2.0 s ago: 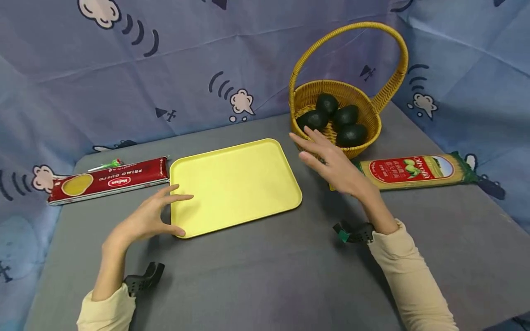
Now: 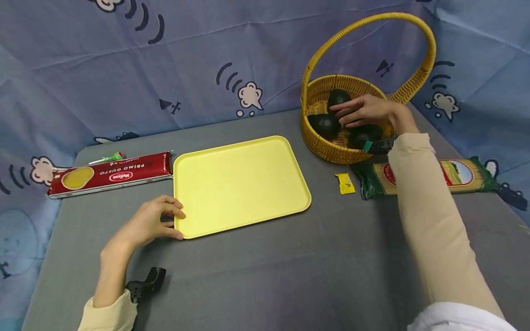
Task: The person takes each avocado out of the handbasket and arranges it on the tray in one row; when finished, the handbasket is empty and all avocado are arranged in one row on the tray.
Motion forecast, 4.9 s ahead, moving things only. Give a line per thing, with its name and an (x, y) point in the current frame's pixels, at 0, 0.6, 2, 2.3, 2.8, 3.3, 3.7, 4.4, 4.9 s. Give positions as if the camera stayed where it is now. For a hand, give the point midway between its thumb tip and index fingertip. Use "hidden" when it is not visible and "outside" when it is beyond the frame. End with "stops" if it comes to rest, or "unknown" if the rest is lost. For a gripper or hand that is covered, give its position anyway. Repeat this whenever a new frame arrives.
dark green avocado: (324, 125) (321, 126) (329, 118) (329, 117) (308, 128) (276, 147) (257, 151) (236, 151) (207, 157)
right hand: (344, 116) (330, 123) (341, 111) (342, 111) (324, 125) (290, 144) (271, 147) (250, 146) (220, 151)

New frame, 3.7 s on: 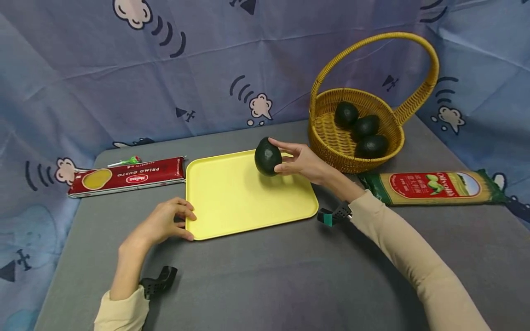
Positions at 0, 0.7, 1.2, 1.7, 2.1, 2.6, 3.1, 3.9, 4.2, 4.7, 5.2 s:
dark green avocado: (267, 156) (247, 156) (220, 161) (198, 166) stops
right hand: (280, 154) (260, 153) (231, 156) (207, 161) (204, 160) (206, 160) (209, 160) (239, 163) (271, 164) (338, 147) (391, 131)

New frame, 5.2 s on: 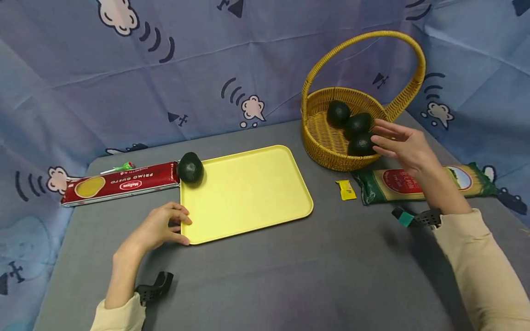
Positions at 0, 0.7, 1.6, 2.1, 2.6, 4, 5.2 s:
dark green avocado: (362, 144) (362, 144) (350, 141) (349, 141) (345, 140) (350, 130) (301, 138)
right hand: (380, 129) (378, 127) (363, 125) (360, 129) (354, 131) (364, 121) (316, 131)

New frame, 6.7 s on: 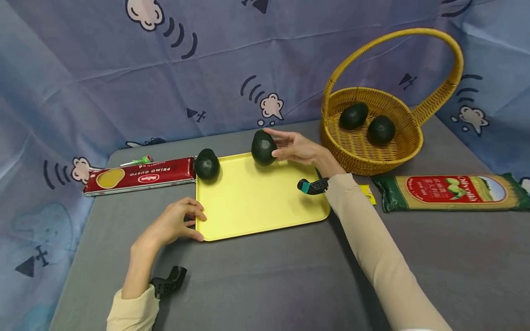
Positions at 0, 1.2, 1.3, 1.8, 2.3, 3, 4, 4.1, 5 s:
dark green avocado: (264, 148) (242, 156) (241, 156) (233, 157) stops
right hand: (278, 142) (256, 150) (255, 150) (247, 151) (245, 152) (264, 148) (354, 134) (369, 130) (394, 120)

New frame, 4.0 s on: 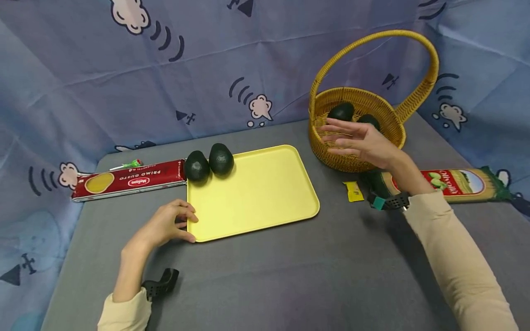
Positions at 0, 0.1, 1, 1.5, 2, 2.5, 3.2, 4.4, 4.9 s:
dark green avocado: (369, 123) (369, 123) (369, 123) (368, 129) (364, 128) (363, 129) (368, 124) (346, 125) (323, 132)
right hand: (339, 132) (353, 128) (377, 118) (371, 118) (370, 121) (371, 121) (377, 117) (362, 122) (338, 131)

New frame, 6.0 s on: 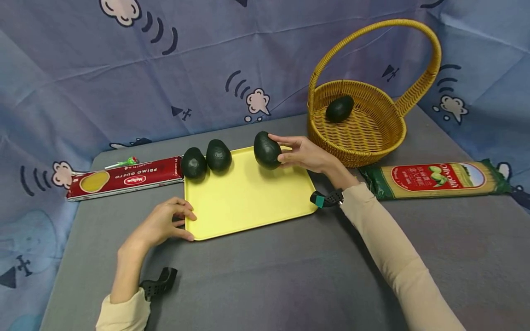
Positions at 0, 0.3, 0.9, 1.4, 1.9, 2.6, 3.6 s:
dark green avocado: (267, 150) (262, 147) (251, 147) (242, 149) stops
right hand: (282, 147) (276, 144) (263, 144) (254, 146) (259, 145) (320, 130) (360, 95)

